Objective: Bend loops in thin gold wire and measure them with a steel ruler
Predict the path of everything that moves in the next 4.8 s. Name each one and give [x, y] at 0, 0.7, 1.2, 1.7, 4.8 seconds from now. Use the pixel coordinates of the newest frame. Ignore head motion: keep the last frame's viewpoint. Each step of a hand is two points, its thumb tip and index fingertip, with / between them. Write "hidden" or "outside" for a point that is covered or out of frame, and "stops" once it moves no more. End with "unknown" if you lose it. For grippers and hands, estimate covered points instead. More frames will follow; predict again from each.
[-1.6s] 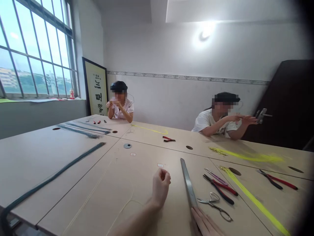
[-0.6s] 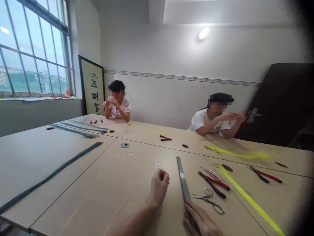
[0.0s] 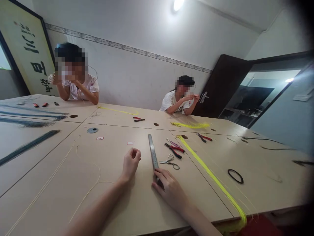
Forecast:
steel ruler: [154, 158] [157, 160] [155, 155] [166, 161] [166, 161]
small metal scissors: [169, 162] [174, 165] [183, 166] stops
thin gold wire: [99, 176] [99, 176] [99, 176] [99, 176] outside
left hand: [141, 149]/[141, 150] [142, 149]/[142, 151] [142, 149]/[142, 151] [157, 158]/[156, 163] outside
right hand: [153, 181]/[152, 173] [175, 166]/[175, 164] [159, 175]/[157, 171] [165, 170]/[161, 166] unknown

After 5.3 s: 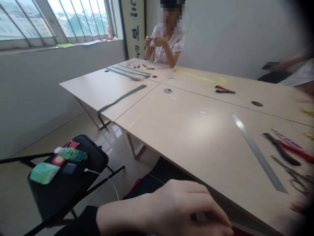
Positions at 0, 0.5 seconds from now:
thin gold wire: [157, 179] [182, 86]
left hand: outside/[228, 230] [196, 73]/[196, 76]

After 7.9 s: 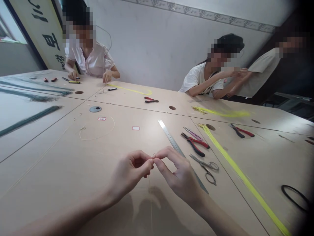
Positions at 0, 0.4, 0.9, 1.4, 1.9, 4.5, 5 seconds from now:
steel ruler: [180, 152] [180, 152] [180, 152] [180, 152] [180, 152] [180, 152] [198, 187]
left hand: [153, 159]/[152, 168] [154, 164]/[152, 170] [155, 163]/[152, 170] [154, 157]/[147, 170] [153, 162]/[151, 173] [142, 142]/[142, 148] [143, 144]/[144, 148]
right hand: [156, 157]/[154, 163] [157, 159]/[154, 168] [160, 163]/[153, 167] [157, 156]/[154, 161] [158, 162]/[154, 167] unknown

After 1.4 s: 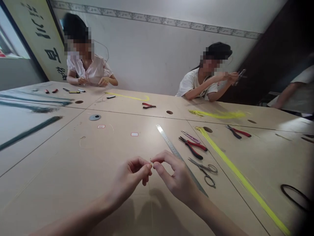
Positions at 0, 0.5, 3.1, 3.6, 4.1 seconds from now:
steel ruler: [179, 156] [179, 156] [179, 156] [196, 190] [219, 232]
thin gold wire: [151, 163] [151, 166] hidden hidden [143, 154]
left hand: [152, 162]/[146, 176] [151, 168]/[150, 179] [141, 148]/[141, 154] [142, 150]/[143, 154] [143, 152]/[143, 158]

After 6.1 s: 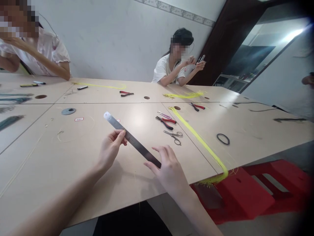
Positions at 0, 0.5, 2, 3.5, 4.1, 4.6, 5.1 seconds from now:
steel ruler: [136, 144] [136, 144] [136, 146] [221, 138] [153, 113] [157, 141] [153, 159]
thin gold wire: [125, 132] [121, 129] [120, 129] [119, 128] [125, 134] [129, 140] [127, 133]
left hand: [125, 130]/[127, 136] [121, 127]/[123, 131] [119, 128]/[121, 131] [119, 128]/[122, 132] [126, 131]/[128, 138] [128, 134]/[130, 140] [127, 132]/[127, 138]
right hand: [146, 160]/[151, 150] [140, 184]/[136, 172] unknown

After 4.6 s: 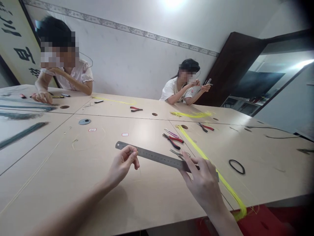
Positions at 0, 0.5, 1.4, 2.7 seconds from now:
steel ruler: [164, 160] [161, 180] [162, 199] [212, 155]
thin gold wire: [137, 156] [136, 149] [137, 153] [139, 160]
left hand: [137, 150]/[139, 156] [137, 148]/[136, 154] [139, 152]/[139, 156] [140, 156]/[139, 164]
right hand: [183, 164]/[182, 152] [204, 219]/[191, 217] [170, 226]/outside [188, 154]/[186, 153]

